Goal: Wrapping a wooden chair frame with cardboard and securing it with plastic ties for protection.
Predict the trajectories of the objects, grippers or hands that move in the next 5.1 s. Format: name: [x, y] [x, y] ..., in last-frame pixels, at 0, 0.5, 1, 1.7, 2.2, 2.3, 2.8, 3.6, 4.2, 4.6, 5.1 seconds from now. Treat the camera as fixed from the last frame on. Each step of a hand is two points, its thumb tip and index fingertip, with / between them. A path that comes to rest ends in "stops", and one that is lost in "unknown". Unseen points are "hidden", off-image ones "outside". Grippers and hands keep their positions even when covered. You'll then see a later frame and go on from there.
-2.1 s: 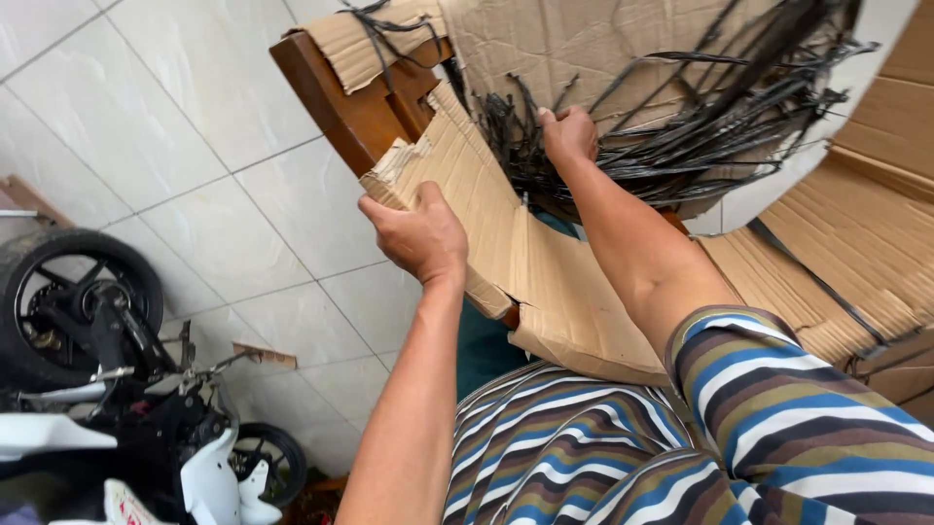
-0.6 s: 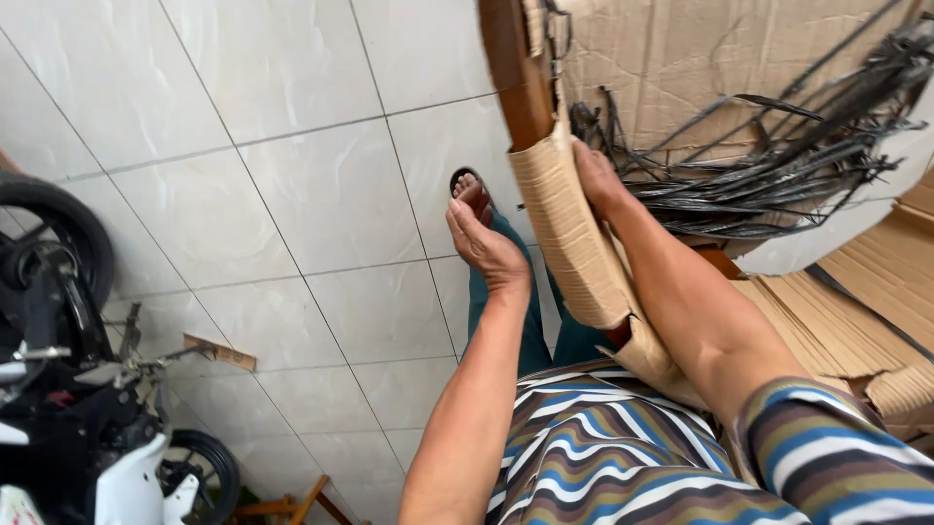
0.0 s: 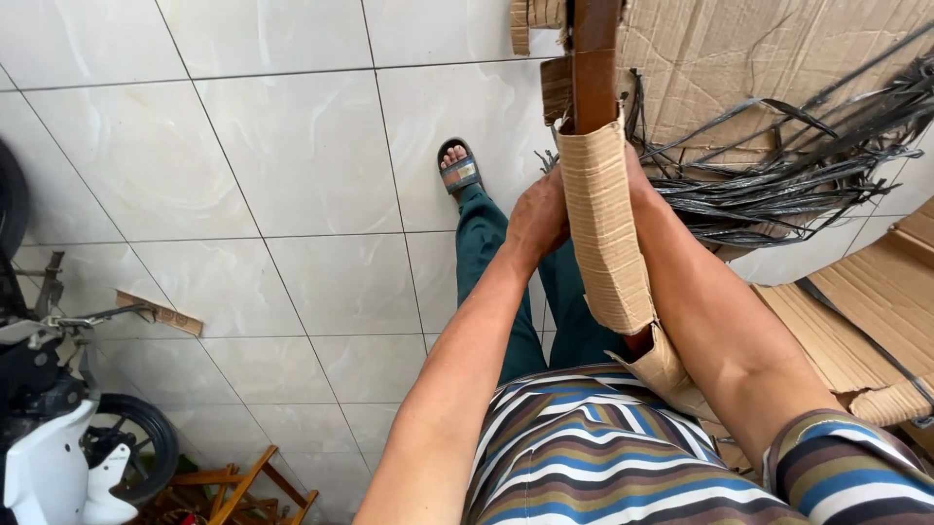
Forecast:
black plastic tie strip: hidden hidden [543, 220] [556, 336] [589, 357] [602, 352] [610, 339] [667, 362] [664, 340] [647, 338] [636, 322]
corrugated cardboard wrapping sheet: [620, 262] [649, 277] [742, 444] stops
left hand: [566, 179]/[564, 160] [565, 179]/[560, 181] [540, 231]/[538, 222] [529, 384]/[529, 365] [603, 398]/[607, 376] [625, 397]/[629, 372] [604, 343]/[631, 321] [733, 416]/[732, 404] [705, 364]/[713, 355] [606, 338]/[620, 322] [629, 310]/[636, 309]
right hand: [581, 116]/[571, 153] [598, 116]/[586, 152] [606, 156]/[623, 171] [614, 291]/[629, 263] [587, 333]/[593, 318] [583, 346]/[590, 331] [626, 337]/[622, 342] [618, 337]/[618, 337] [626, 351]/[609, 358] [625, 335]/[611, 350] [634, 359]/[643, 342]

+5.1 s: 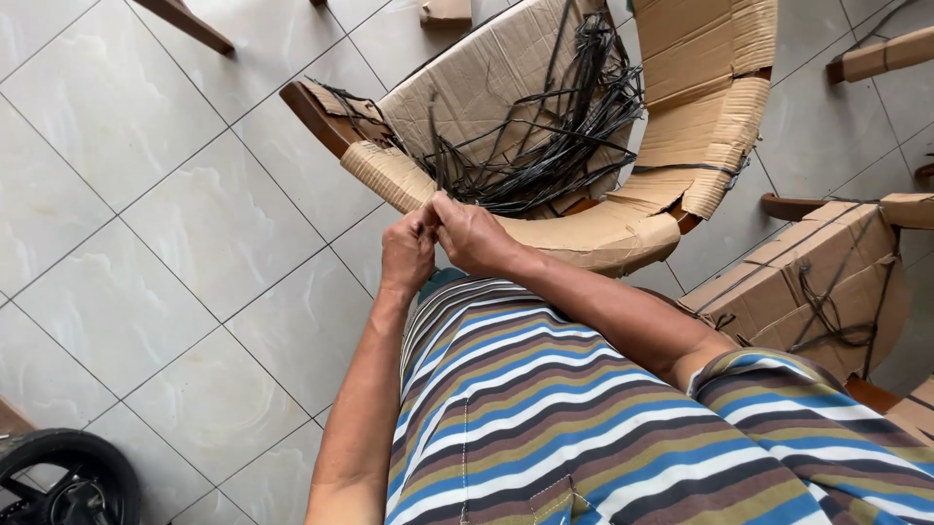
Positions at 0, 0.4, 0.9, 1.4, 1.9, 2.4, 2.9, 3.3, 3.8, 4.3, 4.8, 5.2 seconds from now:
black plastic tie strip: [430, 216] [443, 185] [431, 220] [429, 233] [429, 227] [438, 213] [465, 205] [435, 200] [415, 189] [406, 194] [411, 185] [406, 184]
left hand: [431, 215]/[442, 216] [432, 218]/[437, 235] [416, 204]/[425, 223] [408, 199]/[415, 204] [444, 235]/[433, 217] [419, 234]/[418, 249] [435, 207]/[444, 209] [445, 204]/[448, 202] [438, 206]/[443, 209] [419, 206]/[410, 197] [436, 221]/[413, 195] [434, 225]/[416, 195]
right hand: [435, 230]/[430, 218] [426, 209]/[425, 196] [436, 224]/[431, 210] [432, 232]/[437, 229] [435, 221]/[434, 222] [453, 197]/[456, 198] [509, 199]/[514, 206] [447, 183]/[445, 199] [436, 200]/[429, 200] [433, 211]/[435, 210] [433, 205]/[431, 204] [436, 217]/[437, 213]

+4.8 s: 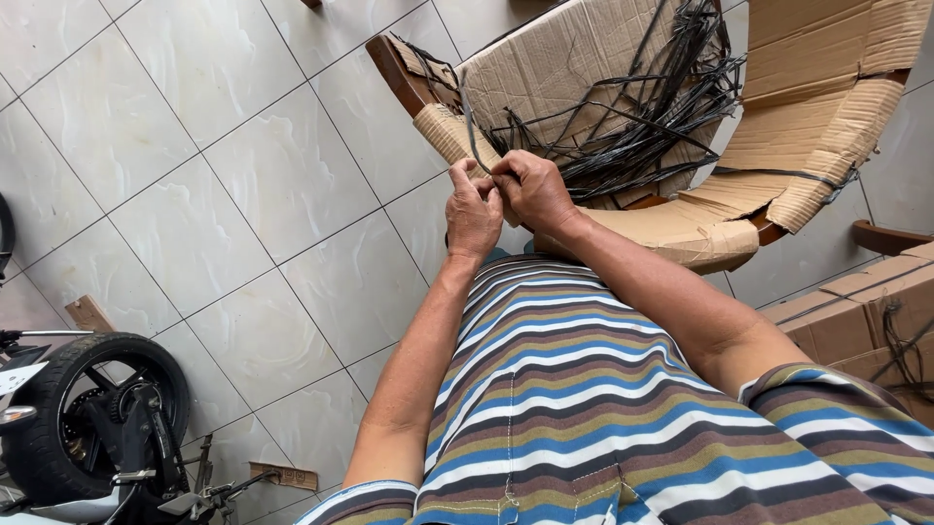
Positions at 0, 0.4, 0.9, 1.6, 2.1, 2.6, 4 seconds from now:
black plastic tie strip: [476, 153] [471, 151] [494, 168] [498, 166] [500, 192] [502, 181] [502, 181]
left hand: [495, 193]/[476, 163] [492, 196]/[479, 164] [486, 191]/[489, 181] [493, 192]/[489, 195] [487, 216]/[483, 222] [431, 300]/[429, 305] [347, 284]/[351, 289]
right hand: [495, 176]/[493, 175] [496, 189]/[497, 185] [499, 188]/[496, 194] [493, 186]/[495, 188] [501, 172]/[512, 176] [501, 224]/[522, 182] [505, 219]/[525, 182]

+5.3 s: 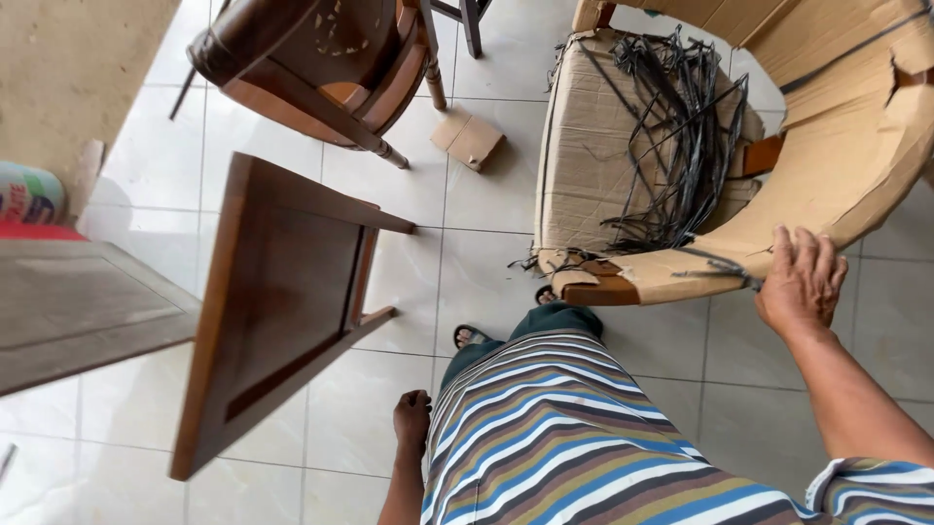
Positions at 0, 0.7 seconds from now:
left hand: [422, 393]/[427, 394] [416, 305]/[414, 311]
right hand: [768, 289]/[779, 226] [638, 254]/[634, 245]

